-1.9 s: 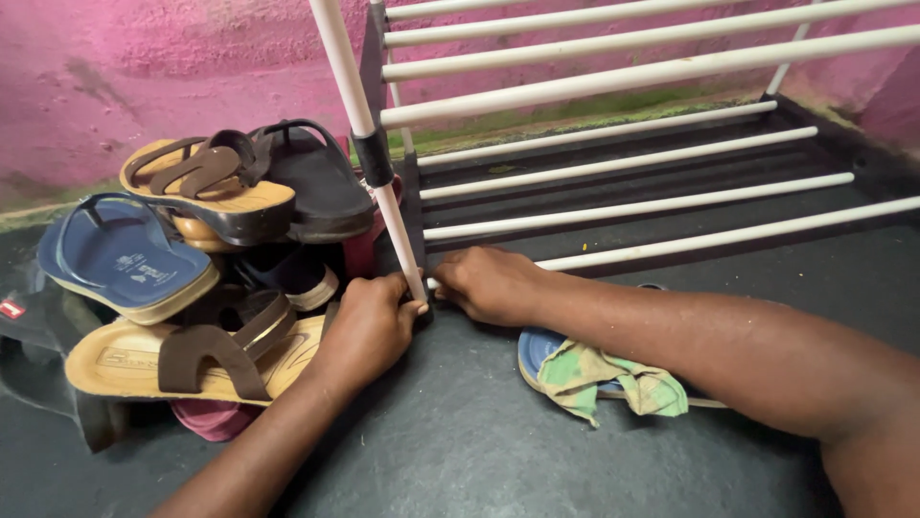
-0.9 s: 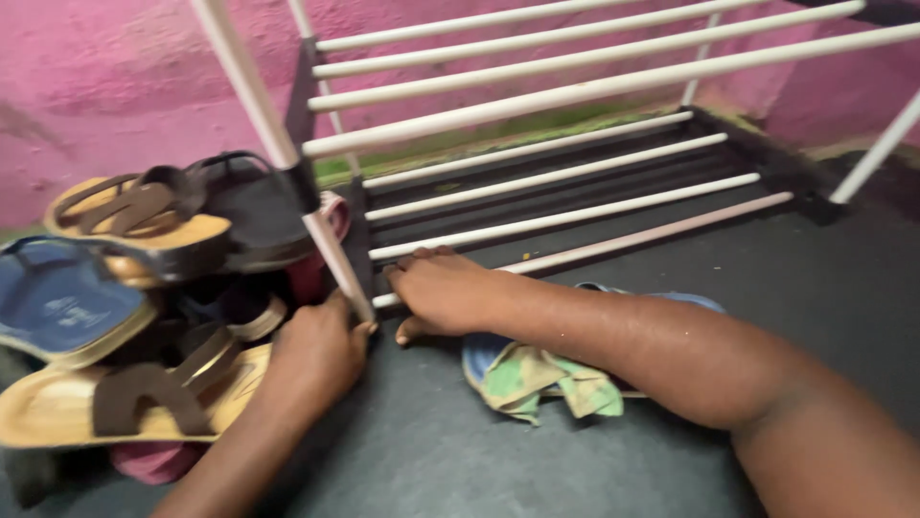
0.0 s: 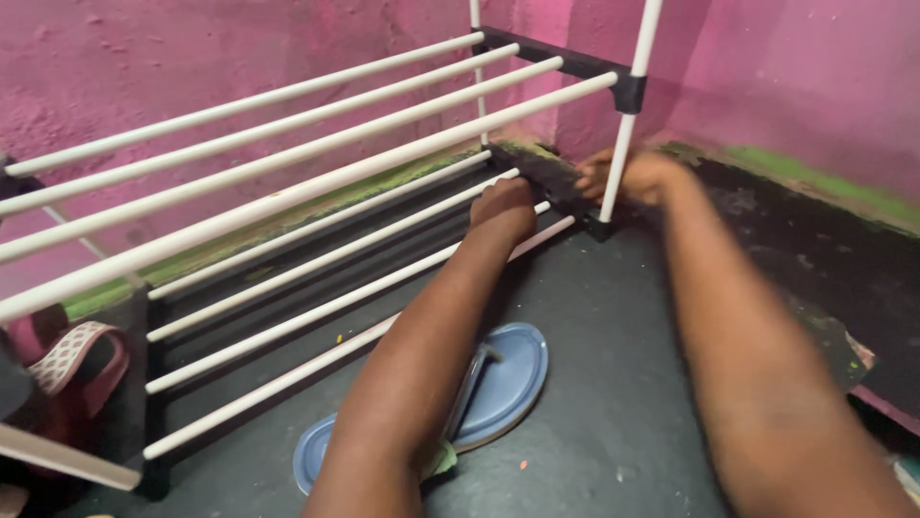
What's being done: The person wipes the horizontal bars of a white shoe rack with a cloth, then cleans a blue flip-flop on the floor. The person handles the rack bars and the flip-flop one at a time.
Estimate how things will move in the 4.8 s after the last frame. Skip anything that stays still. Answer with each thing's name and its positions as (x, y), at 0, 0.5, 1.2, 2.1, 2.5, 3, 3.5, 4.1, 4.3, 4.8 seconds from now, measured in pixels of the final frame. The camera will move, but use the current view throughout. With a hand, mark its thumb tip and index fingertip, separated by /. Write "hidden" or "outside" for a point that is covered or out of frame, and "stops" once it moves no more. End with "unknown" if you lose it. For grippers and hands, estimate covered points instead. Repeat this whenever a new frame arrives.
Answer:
green and yellow cloth: (444, 459) (444, 459) (444, 459) (444, 459) (444, 459) (444, 459) (444, 459) (444, 459) (444, 459) (450, 415)
white shoe rack rod: (391, 324) (391, 324) (391, 324) (416, 315) (425, 313) (422, 316) (424, 313) (430, 309) (408, 324) (383, 336)
left hand: (521, 207)/(524, 199) (521, 205)/(524, 203) (521, 204)/(525, 203) (554, 235)/(549, 222) (557, 243)/(551, 232) (565, 244)/(554, 231) (570, 237)/(555, 223) (574, 233)/(565, 221) (578, 233)/(573, 219) (575, 211)/(559, 203)
right hand: (592, 177)/(585, 177) (568, 200)/(555, 185) (567, 202)/(554, 186) (595, 206)/(586, 210) (583, 207)/(585, 212) (590, 212)/(578, 209) (591, 211)/(580, 209) (589, 209)/(581, 207) (587, 210)/(583, 211) (593, 189)/(592, 192)

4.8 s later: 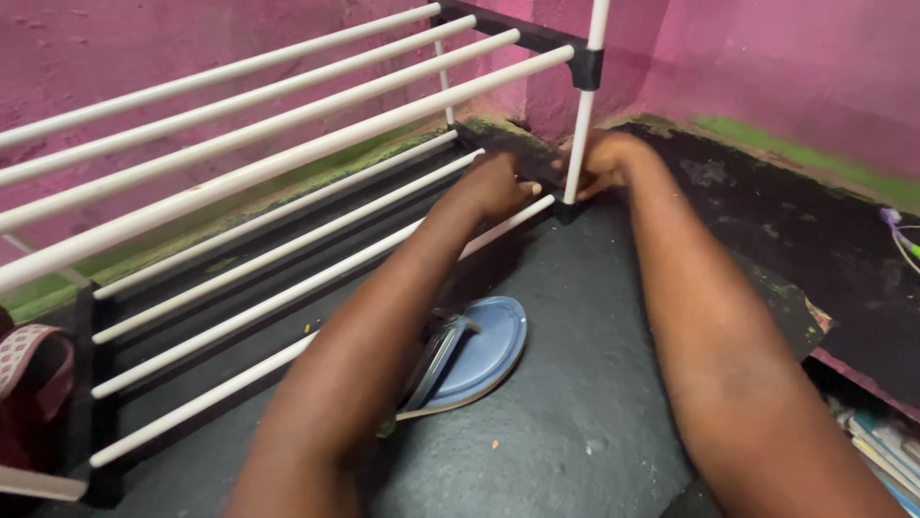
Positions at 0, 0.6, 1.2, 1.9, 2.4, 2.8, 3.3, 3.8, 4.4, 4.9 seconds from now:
green and yellow cloth: (391, 408) (377, 390) outside (265, 464) (304, 422) (327, 406) (410, 379) (429, 369) (402, 334) (405, 341)
blue flip-flop with striped straps: (446, 363) (446, 363) (446, 363) (421, 392) (417, 404) (416, 393) (403, 398) (400, 402) (408, 401) (409, 399)
left hand: (537, 194)/(521, 186) (385, 450)/(370, 414) (288, 479)/(299, 447) (262, 427)/(293, 434) (248, 439)/(305, 418) outside/(291, 392) (310, 514)/(282, 404) outside/(280, 412) (317, 507)/(285, 406) (318, 510)/(287, 405)
right hand: (560, 169)/(560, 172) (640, 179)/(657, 187) outside/(203, 469) (321, 509)/(294, 498) (347, 492)/(327, 479) (358, 481)/(345, 465) (411, 344)/(406, 337) (428, 341)/(416, 324) (433, 327)/(398, 317) (432, 343)/(405, 327)

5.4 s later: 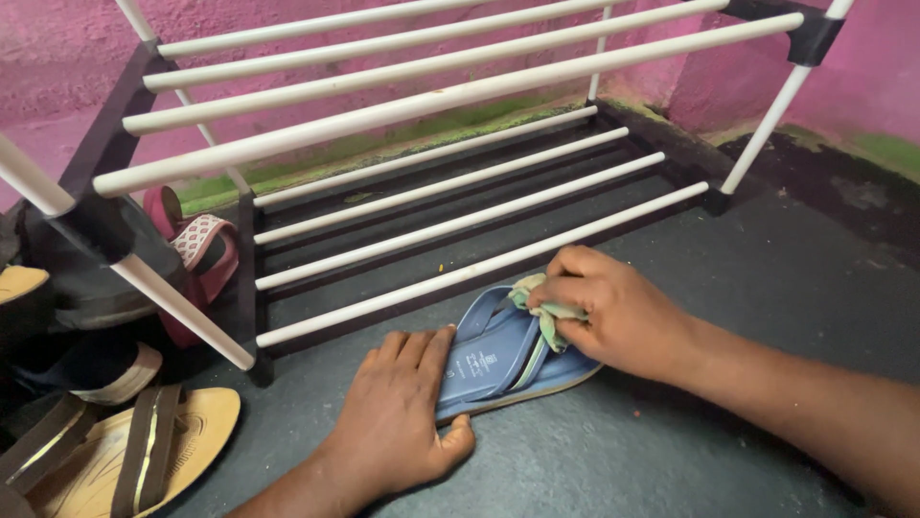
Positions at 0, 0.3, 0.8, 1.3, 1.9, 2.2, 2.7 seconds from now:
green and yellow cloth: (543, 305) (498, 355) (500, 381) (499, 372) (520, 308) (493, 381) (554, 279)
blue flip-flop with striped straps: (503, 360) (510, 348) (508, 349) (507, 346) (502, 356) (504, 343) (500, 340)
left hand: (461, 424)/(439, 327) (461, 423)/(439, 325) (462, 421)/(441, 327) (461, 419)/(438, 326) (460, 418)/(437, 326) (462, 415)/(437, 322) (455, 406)/(437, 320)
right hand: (552, 332)/(527, 310) (520, 408)/(495, 381) (540, 394)/(513, 373) (544, 394)/(507, 374) (547, 333)/(514, 316) (527, 417)/(493, 403) (571, 286)/(556, 271)

